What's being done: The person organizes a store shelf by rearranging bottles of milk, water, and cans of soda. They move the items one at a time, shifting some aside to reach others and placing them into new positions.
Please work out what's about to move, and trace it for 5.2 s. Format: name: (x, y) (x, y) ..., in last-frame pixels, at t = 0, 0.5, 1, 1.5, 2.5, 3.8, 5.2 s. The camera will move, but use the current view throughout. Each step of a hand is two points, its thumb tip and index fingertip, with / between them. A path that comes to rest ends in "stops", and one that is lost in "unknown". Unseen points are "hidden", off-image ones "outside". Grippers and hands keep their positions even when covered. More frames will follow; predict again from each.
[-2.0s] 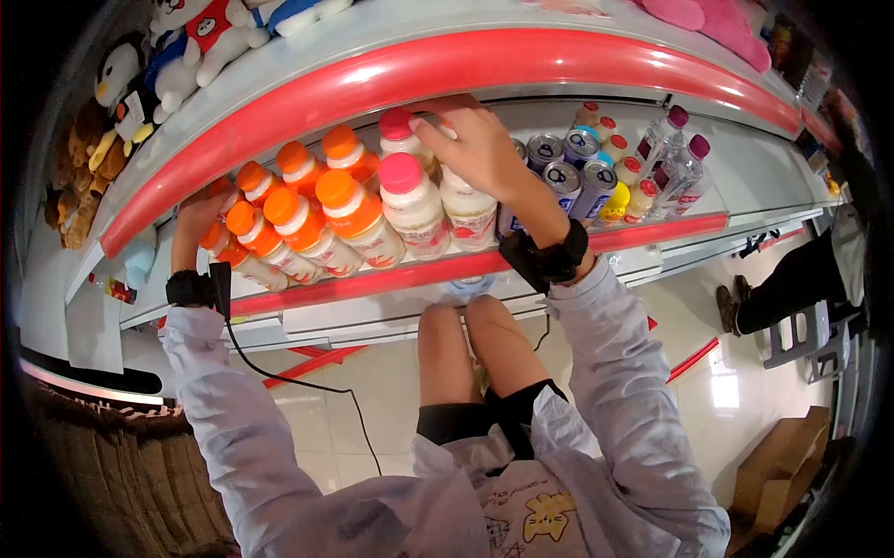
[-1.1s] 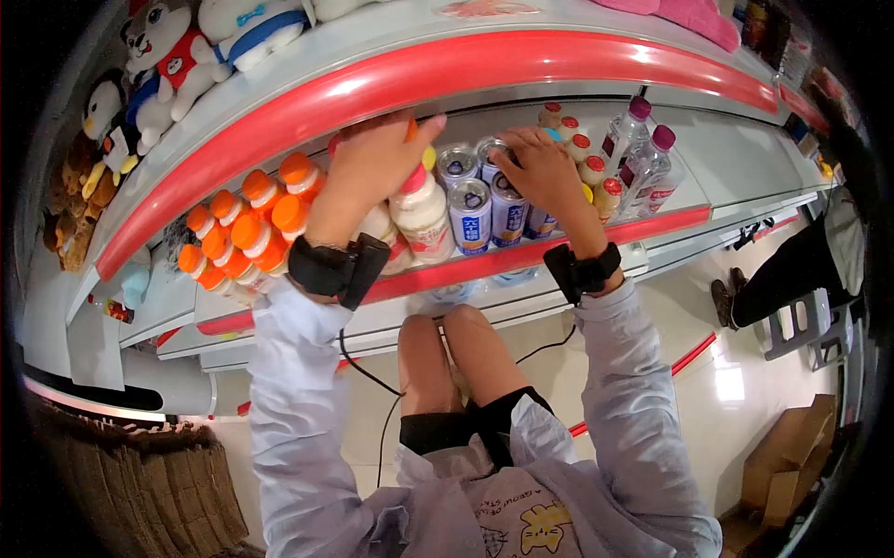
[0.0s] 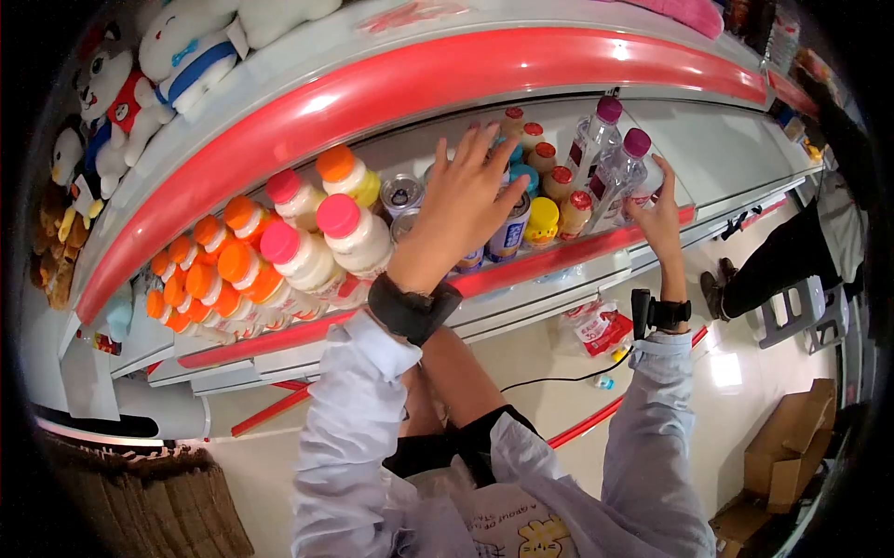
white bottle with red label: (644, 183) (666, 174) (653, 188) stops
clear water bottle with purple cap: (616, 176) (616, 176) (616, 176) (615, 174) (641, 178) (642, 170) (642, 170)
clear water bottle with purple cap: (592, 139) (592, 139) (592, 139) (592, 139) (592, 139) (614, 146) (604, 151)
right hand: (626, 199)/(654, 155) (656, 192)/(685, 162) (670, 182)/(699, 150) (625, 151)/(644, 140) (658, 141)/(673, 131) (636, 108)/(644, 93) (633, 108)/(645, 90)

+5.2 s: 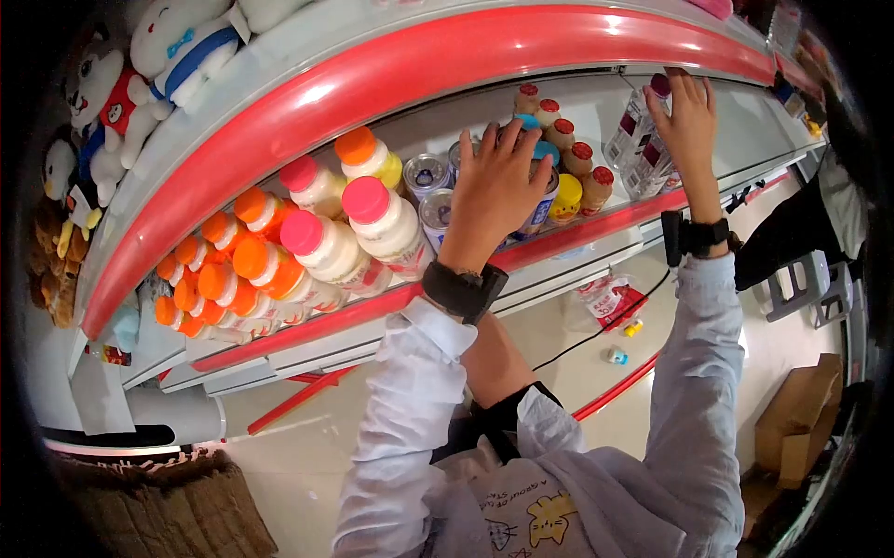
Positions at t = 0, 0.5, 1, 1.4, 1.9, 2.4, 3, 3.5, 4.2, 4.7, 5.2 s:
small yogurt bottle with red lid: (596, 188) (596, 188) (625, 184) (624, 183) (614, 194) stops
small yogurt bottle with red lid: (577, 160) (577, 160) (577, 160) (577, 160) (586, 160) (604, 159) (602, 161) (604, 164) (599, 167) stops
small yogurt bottle with red lid: (560, 135) (560, 135) (560, 135) (560, 135) (560, 135) (560, 135) (560, 135) (560, 135) (560, 136) (588, 136) (588, 137)
right hand: (651, 86)/(662, 69) (604, 188)/(608, 167) (636, 178)/(642, 162) (636, 175)/(640, 153) (591, 157)/(594, 145) (616, 148)/(617, 134) (608, 147)/(617, 126) (622, 188)/(615, 137) (566, 128)/(572, 112) (592, 123)/(604, 116) (596, 124)/(602, 114)

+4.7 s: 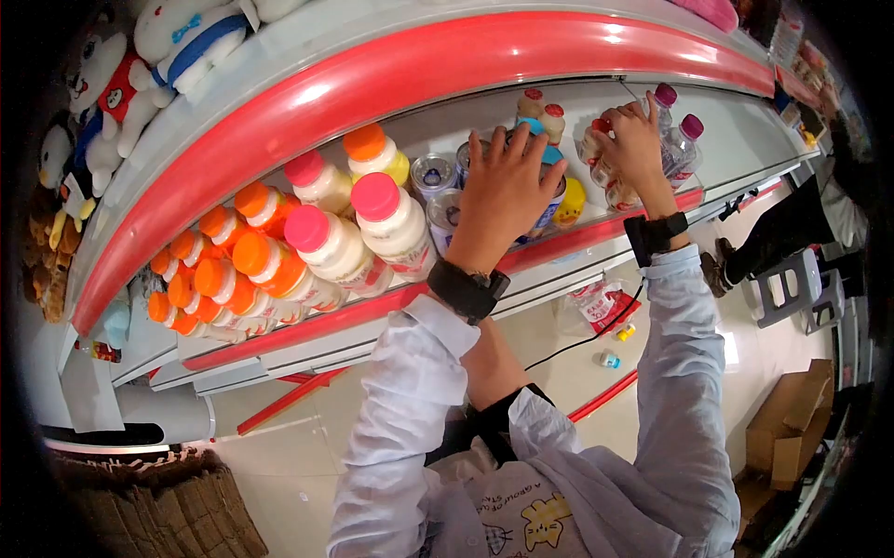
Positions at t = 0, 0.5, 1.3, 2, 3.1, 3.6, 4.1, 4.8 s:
small yogurt bottle with red lid: (552, 123) (552, 123) (552, 123) (552, 123) (552, 123) (552, 123) (553, 119) (576, 122)
right hand: (596, 128)/(608, 122) (600, 130)/(606, 120) (607, 130)/(611, 124) (610, 132)/(615, 132) (605, 127)/(610, 125) (605, 131)/(610, 123) (558, 121)/(565, 106) (588, 112)/(593, 107)

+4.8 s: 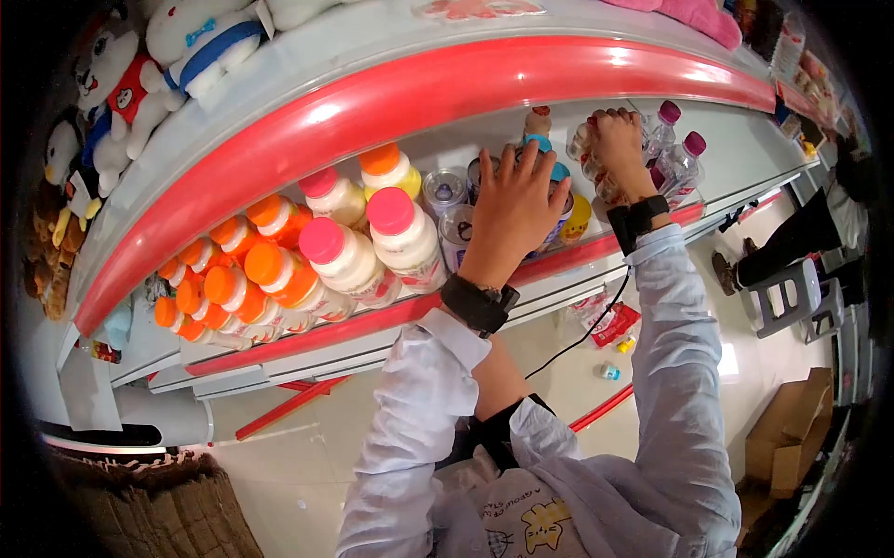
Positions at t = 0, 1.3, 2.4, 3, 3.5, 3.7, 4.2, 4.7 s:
small yogurt bottle with red lid: (536, 121) (547, 127) (572, 128) stops
right hand: (594, 128)/(598, 123) (561, 118)/(558, 101) (577, 114)/(577, 103) (586, 126)/(593, 101) (573, 116)/(581, 107) stops

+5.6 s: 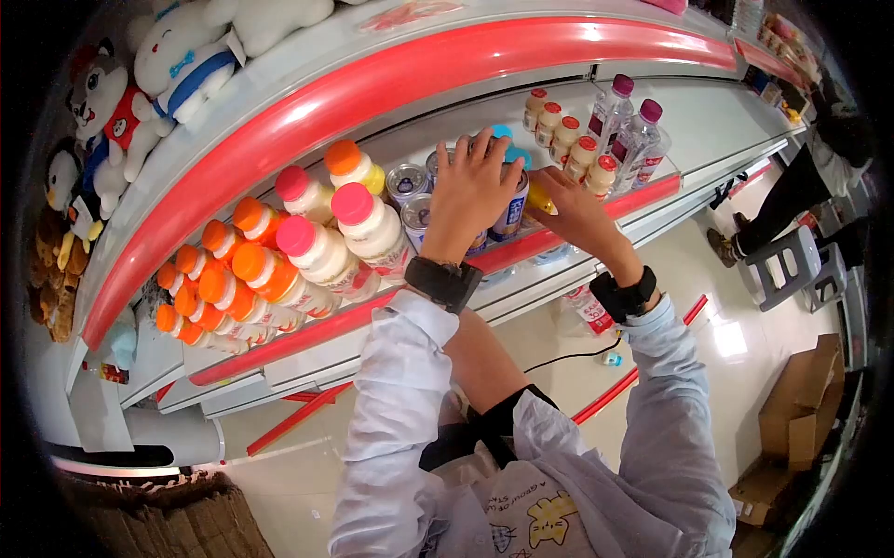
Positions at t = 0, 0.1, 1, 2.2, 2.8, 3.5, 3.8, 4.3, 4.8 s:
small yellow bottle: (539, 198) (540, 197) (566, 187) (569, 190) (569, 183) (563, 178) stops
small bottle with blue cap: (518, 159) (518, 159) (518, 159) (547, 159) (548, 157) (544, 157) (544, 155) stops
small bottle with blue cap: (500, 137) (500, 137) (500, 137) (500, 137) (500, 137) (500, 137) (500, 137) (496, 136) (526, 134)
right hand: (535, 209)/(528, 178) (540, 206)/(532, 176) (556, 186)/(551, 154) (550, 157)/(546, 137) (573, 185)/(574, 166) (549, 155)/(545, 138) (552, 155)/(546, 135) (503, 147)/(492, 127) (531, 138)/(523, 119)

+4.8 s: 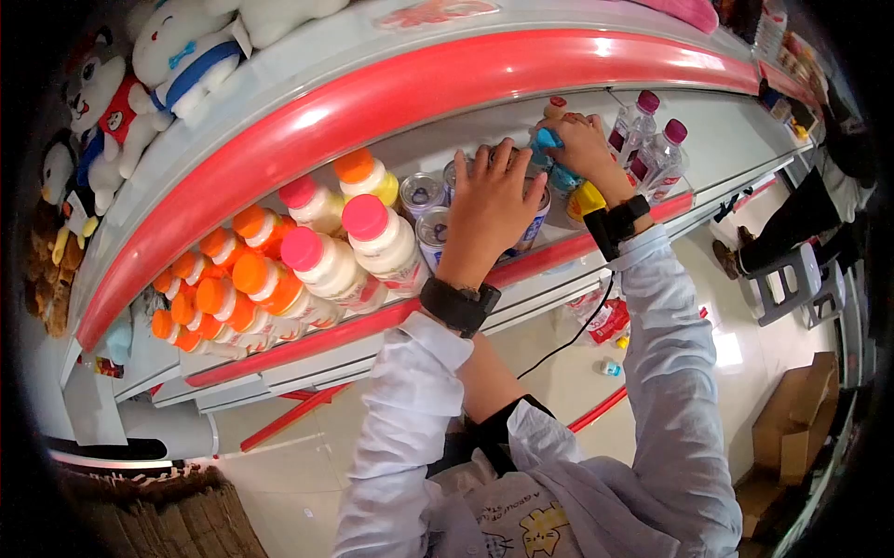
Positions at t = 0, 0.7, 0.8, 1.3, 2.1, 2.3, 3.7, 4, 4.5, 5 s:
small bottle with blue cap: (545, 145) (546, 145) (544, 145) (568, 148) stops
blue and silver drink can: (532, 223) (532, 223) (532, 223) (527, 218) (567, 205) (565, 208) (565, 208) (566, 203) (567, 206) (578, 193)
blue and silver drink can: hidden hidden hidden hidden (514, 183) (514, 183) (547, 174) (558, 177) stops
left hand: (539, 180)/(523, 151) (539, 180)/(524, 151) (538, 180)/(525, 152) (520, 166)/(510, 138) (523, 163)/(508, 143) (514, 165)/(501, 139) (515, 183)/(516, 165) (516, 186)/(523, 176) (509, 176)/(514, 163) (457, 177)/(460, 152)
right hand: (549, 149)/(542, 128) (549, 153)/(543, 123) (548, 156)/(538, 121) (533, 229)/(536, 158) (565, 212)/(570, 162) (563, 190)/(568, 142) (542, 163)/(549, 129) (568, 196)/(583, 158) (572, 195)/(583, 159) (486, 238)/(494, 190)

